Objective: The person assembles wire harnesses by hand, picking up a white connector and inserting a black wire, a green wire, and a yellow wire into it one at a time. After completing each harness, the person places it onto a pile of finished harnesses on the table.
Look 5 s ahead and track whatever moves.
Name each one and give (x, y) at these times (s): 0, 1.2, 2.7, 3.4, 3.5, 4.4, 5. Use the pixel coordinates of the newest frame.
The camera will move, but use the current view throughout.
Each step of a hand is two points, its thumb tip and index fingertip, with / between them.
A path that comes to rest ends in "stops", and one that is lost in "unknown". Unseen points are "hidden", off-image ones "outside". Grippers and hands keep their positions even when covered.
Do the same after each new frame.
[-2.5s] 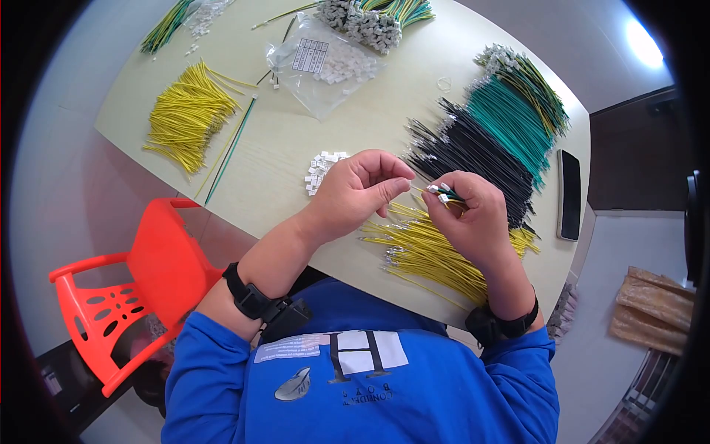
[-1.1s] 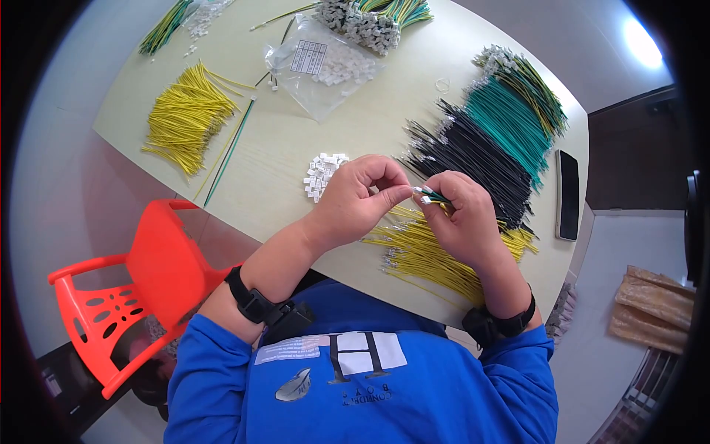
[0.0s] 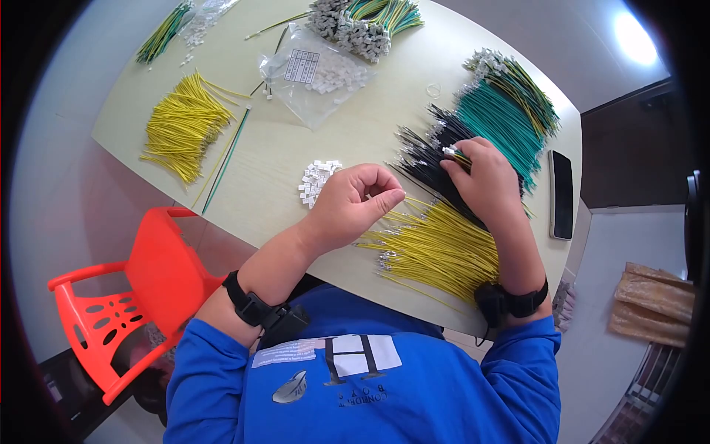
bundle of wire harnesses with white connectors: (457, 155) (445, 213) (434, 219) (432, 218) (432, 220) (432, 207) (435, 203)
yellow wire: (427, 204) (414, 204) (413, 207) hidden hidden hidden hidden
right hand: (452, 159)/(460, 153) (422, 202)/(426, 199) (417, 210)/(420, 205) (418, 210)/(419, 205) (418, 209)/(419, 205) (422, 206)/(418, 199) (427, 201)/(424, 194)

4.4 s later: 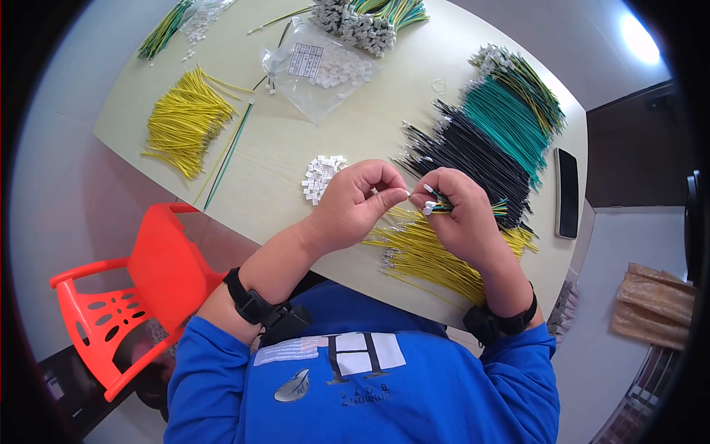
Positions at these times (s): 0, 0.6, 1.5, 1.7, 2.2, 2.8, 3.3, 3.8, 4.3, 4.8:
bundle of wire harnesses with white connectors: (438, 204) (441, 200) (493, 116) (505, 117) (491, 121) (457, 202) (449, 205) (447, 204) (441, 210) (445, 210)
black wire: (412, 195) (413, 193) (441, 203) (440, 202) (439, 203) (423, 194) (420, 194) (416, 195) stops
green wire: hidden hidden hidden hidden hidden (431, 187) (419, 192) (417, 192) stops
right hand: (428, 204)/(424, 196) (432, 198)/(430, 191) (492, 117)/(495, 107) (500, 117)/(499, 107) (489, 121)/(491, 115) (438, 192)/(438, 185) (426, 199)/(429, 193) (428, 197)/(434, 196) (425, 204)/(428, 198) (424, 204)/(428, 199)

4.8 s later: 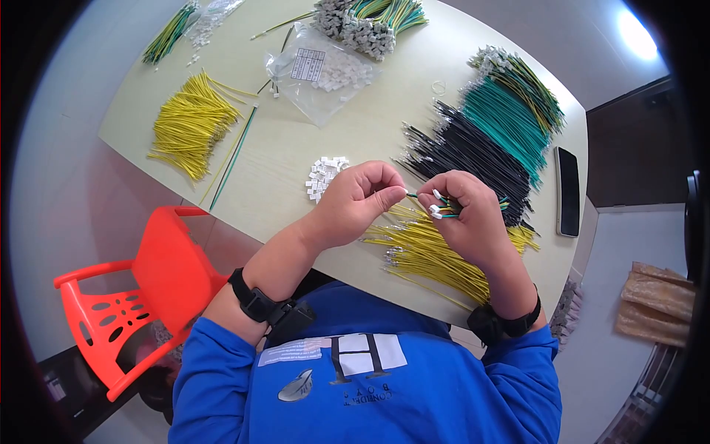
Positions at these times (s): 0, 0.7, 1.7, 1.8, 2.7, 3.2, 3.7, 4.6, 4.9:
bundle of wire harnesses with white connectors: (446, 208) (456, 200) (447, 206) (447, 207) (444, 207) (442, 201) (437, 207) (435, 194) (437, 187)
left hand: (403, 194)/(401, 193) (400, 182)/(399, 182) (402, 189)/(401, 189) (402, 190)/(400, 189) (405, 197)/(402, 199) (402, 201)/(400, 199) (402, 201)/(399, 200) (334, 156)/(333, 149) (350, 169)/(344, 164)

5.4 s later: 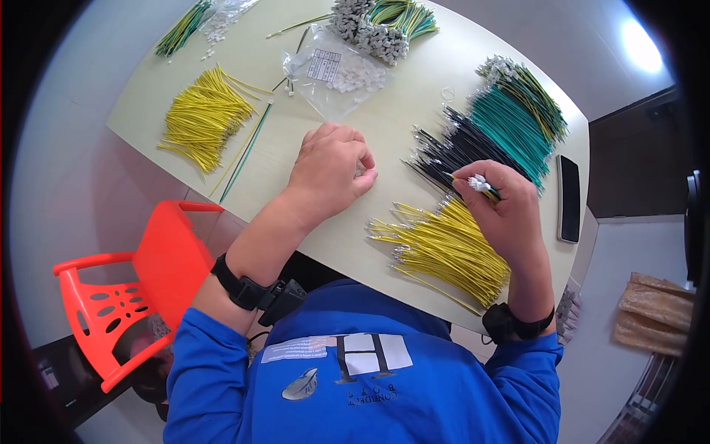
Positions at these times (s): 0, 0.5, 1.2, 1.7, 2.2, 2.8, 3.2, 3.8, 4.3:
bundle of wire harnesses with white connectors: (484, 186) (467, 199) (456, 201) (449, 205) (445, 204) (438, 211) (485, 174) (473, 157) (484, 159)
small white connector: hidden (411, 183) (419, 192) (423, 196) (419, 197) stops
yellow wire: (453, 178) (442, 189) (431, 196) (429, 200) (424, 201) (422, 205) (442, 205) stops
left hand: (367, 172)/(363, 169) (408, 188)/(410, 182) (414, 198)/(420, 186) (414, 202)/(422, 191) (412, 200)/(413, 195) (411, 202)/(408, 199) stops
right hand: (461, 182)/(464, 176) (452, 197)/(453, 190) (438, 199)/(442, 196) (432, 203)/(437, 200) (430, 203)/(434, 198) (434, 213)/(429, 205) (462, 178)/(470, 173) (462, 160)/(471, 151) (470, 160)/(475, 153)

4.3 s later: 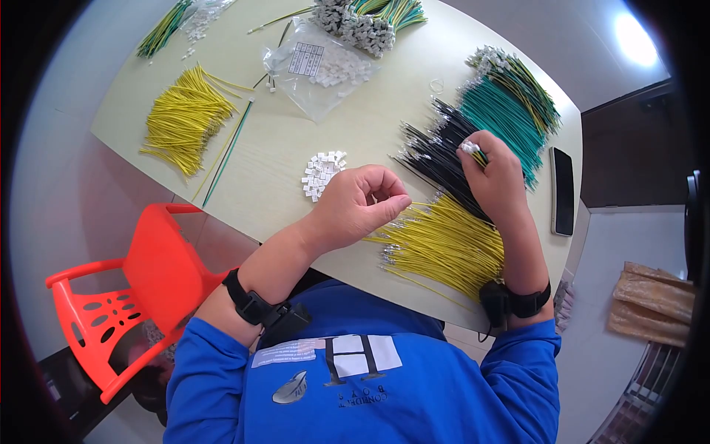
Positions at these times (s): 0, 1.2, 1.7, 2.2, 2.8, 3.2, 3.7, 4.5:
bundle of wire harnesses with white connectors: (476, 153) (450, 202) (450, 208) (441, 213) (438, 203) (434, 206) (432, 207) (435, 201)
yellow wire: (436, 205) (420, 204) (418, 202) (414, 206) hidden hidden hidden hidden
right hand: (461, 154)/(467, 147) (429, 202)/(433, 199) (428, 203)/(431, 199) (421, 205)/(426, 202) (425, 203)/(426, 201) (421, 204)/(423, 201) (417, 203)/(420, 201) (417, 199)/(420, 194)

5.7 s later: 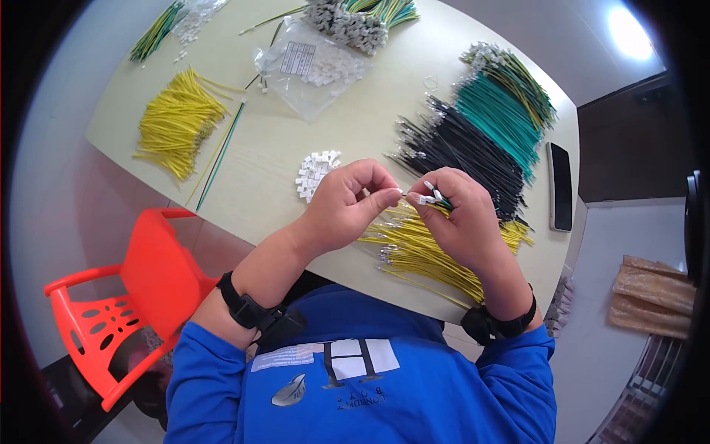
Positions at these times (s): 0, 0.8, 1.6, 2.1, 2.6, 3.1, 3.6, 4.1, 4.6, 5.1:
bundle of wire harnesses with white connectors: (437, 199) (483, 109) (458, 185) (443, 196) (437, 200) stops
black wire: (406, 195) (429, 193) (421, 186) (410, 189) (407, 190) (407, 192) hidden hidden hidden hidden
green wire: hidden hidden (427, 176) (411, 186) (407, 188) (406, 190) (405, 192) stops
right hand: (418, 200)/(423, 194) (478, 114)/(484, 105) (434, 181)/(437, 175) (422, 191)/(425, 186) (419, 196)/(423, 191) (420, 199)/(421, 192) (421, 203)/(419, 197) (423, 203)/(418, 197) (424, 200)/(421, 195) (415, 196)/(420, 195)

